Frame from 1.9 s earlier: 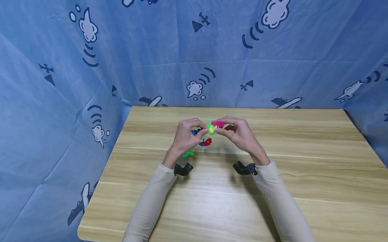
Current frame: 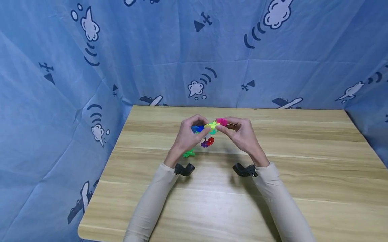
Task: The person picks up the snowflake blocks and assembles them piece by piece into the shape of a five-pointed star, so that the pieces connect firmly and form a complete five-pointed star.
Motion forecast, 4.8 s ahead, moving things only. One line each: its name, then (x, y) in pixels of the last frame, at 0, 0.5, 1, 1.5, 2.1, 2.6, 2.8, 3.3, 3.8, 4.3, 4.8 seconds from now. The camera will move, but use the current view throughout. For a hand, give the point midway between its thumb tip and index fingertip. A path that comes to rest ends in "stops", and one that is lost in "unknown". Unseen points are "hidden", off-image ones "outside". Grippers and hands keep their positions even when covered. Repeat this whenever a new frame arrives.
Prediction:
left hand: (217, 127) (216, 126) (216, 127) (217, 128) (217, 128) (218, 127) (220, 128) (224, 131) (215, 124) stops
right hand: (222, 125) (223, 125) (222, 127) (222, 128) (222, 129) (230, 122) (231, 123) (225, 126) (229, 129) (219, 131) (221, 136)

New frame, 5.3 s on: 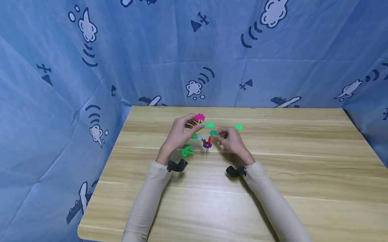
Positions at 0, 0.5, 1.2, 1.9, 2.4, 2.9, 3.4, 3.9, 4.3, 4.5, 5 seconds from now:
multicolored snowflake block assembly: (201, 130) (199, 131) (202, 132) (203, 134) (205, 134) (204, 132) (202, 134) (201, 136) (198, 133) (193, 128) (189, 124)
dark green snowflake block: (213, 132) (210, 127) (210, 127) (211, 127) (212, 126) (211, 124) (209, 126) (207, 130) (201, 126) (194, 120) (188, 116)
left hand: (210, 123) (209, 122) (211, 123) (211, 125) (213, 125) (211, 122) (209, 121) (211, 128) (206, 124) (199, 119) (193, 115)
right hand: (220, 137) (216, 130) (216, 131) (216, 130) (217, 129) (216, 130) (216, 132) (214, 135) (216, 128) (221, 123) (202, 143)

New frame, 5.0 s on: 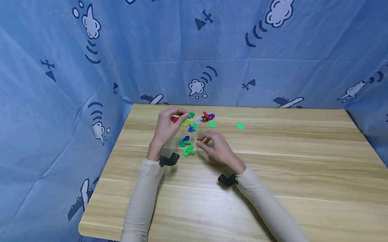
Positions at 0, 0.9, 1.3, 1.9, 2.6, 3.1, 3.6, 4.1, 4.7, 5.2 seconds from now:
multicolored snowflake block assembly: (192, 123) (194, 123) (194, 123) (194, 125) (202, 133) (206, 136) (209, 137) (210, 137) (207, 136) (205, 136)
dark green snowflake block: (192, 115) (193, 116) (193, 115) (193, 117) (202, 124) (208, 127) (211, 129) (211, 130) hidden hidden
green snowflake block cluster: (189, 151) (192, 152) (196, 149) (219, 126) (229, 117) (226, 118) (222, 121) (220, 122) (218, 123) (215, 124)
left hand: (196, 114) (197, 115) (196, 115) (197, 116) (207, 123) (213, 127) (216, 129) (217, 129) (215, 127) (214, 127)
right hand: (204, 142) (199, 153) (201, 150) (225, 129) (232, 119) (231, 121) (227, 124) (225, 125) (221, 125) (219, 127)

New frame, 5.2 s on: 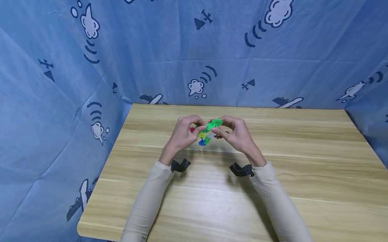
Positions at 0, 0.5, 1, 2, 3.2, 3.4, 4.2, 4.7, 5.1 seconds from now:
green snowflake block cluster: (215, 124) (214, 125) (214, 126) (214, 122) (203, 122) stops
light green snowflake block: (240, 126) (240, 126) (240, 126) (240, 126) (240, 126) (240, 125) (240, 129) (237, 124) (228, 121)
right hand: (218, 127) (217, 129) (217, 131) (221, 129) (246, 120) (247, 123) (247, 130) (244, 125) (235, 124)

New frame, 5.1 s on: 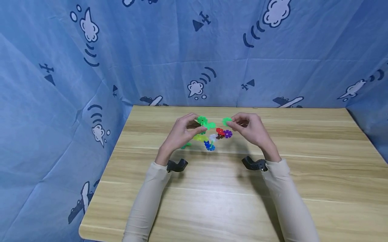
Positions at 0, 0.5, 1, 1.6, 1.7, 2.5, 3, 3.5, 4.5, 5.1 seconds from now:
multicolored snowflake block assembly: (207, 138) (208, 140) (208, 139) (207, 138) (207, 138) (209, 137) (207, 135) (206, 139) (197, 139) (190, 126)
dark green snowflake block: hidden hidden (203, 132) hidden hidden hidden (203, 129) (202, 134) (190, 136) (181, 126)
green snowflake block cluster: (202, 121) (204, 121) (203, 119) (202, 118) (201, 118) (202, 119) (201, 117) (197, 123) (183, 128) (170, 122)
light green snowflake block: (227, 122) (217, 125) (214, 126) (213, 125) (213, 125) (214, 124) (212, 123) (209, 128) (197, 132) (185, 118)
left hand: (213, 127) (215, 127) (214, 124) (213, 123) (213, 123) (214, 123) (212, 120) (213, 121) (203, 130) (189, 117)
right hand: (235, 124) (224, 128) (221, 131) (219, 130) (219, 130) (219, 129) (219, 128) (218, 133) (218, 125) (205, 138)

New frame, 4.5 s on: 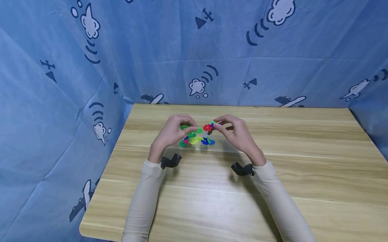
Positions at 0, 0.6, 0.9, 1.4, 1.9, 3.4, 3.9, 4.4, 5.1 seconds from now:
multicolored snowflake block assembly: (199, 138) (192, 125) (193, 123) (194, 123) (197, 124) (207, 137) (212, 140) (213, 142) (210, 141)
dark green snowflake block: (192, 135) (182, 125) (182, 123) (184, 123) (186, 124) (198, 135) (202, 138) (204, 140) (202, 137)
green snowflake block cluster: (185, 127) (171, 120) (170, 118) (171, 119) (172, 120) (187, 127) (192, 130) (195, 131) (192, 129)
light green snowflake block: (199, 131) (186, 117) (186, 115) (187, 115) (190, 117) (202, 129) (207, 132) (210, 134) (208, 131)
green and navy snowflake block cluster: (184, 144) (184, 144) (183, 142) (189, 139) (211, 133) (238, 112) (230, 114) (220, 120) (218, 123)
left hand: (204, 129) (191, 116) (189, 114) (190, 114) (193, 115) (207, 127) (211, 130) (215, 133) (212, 129)
right hand: (220, 124) (207, 138) (193, 139) (197, 140) (219, 130) (242, 107) (232, 113) (223, 118) (222, 122)

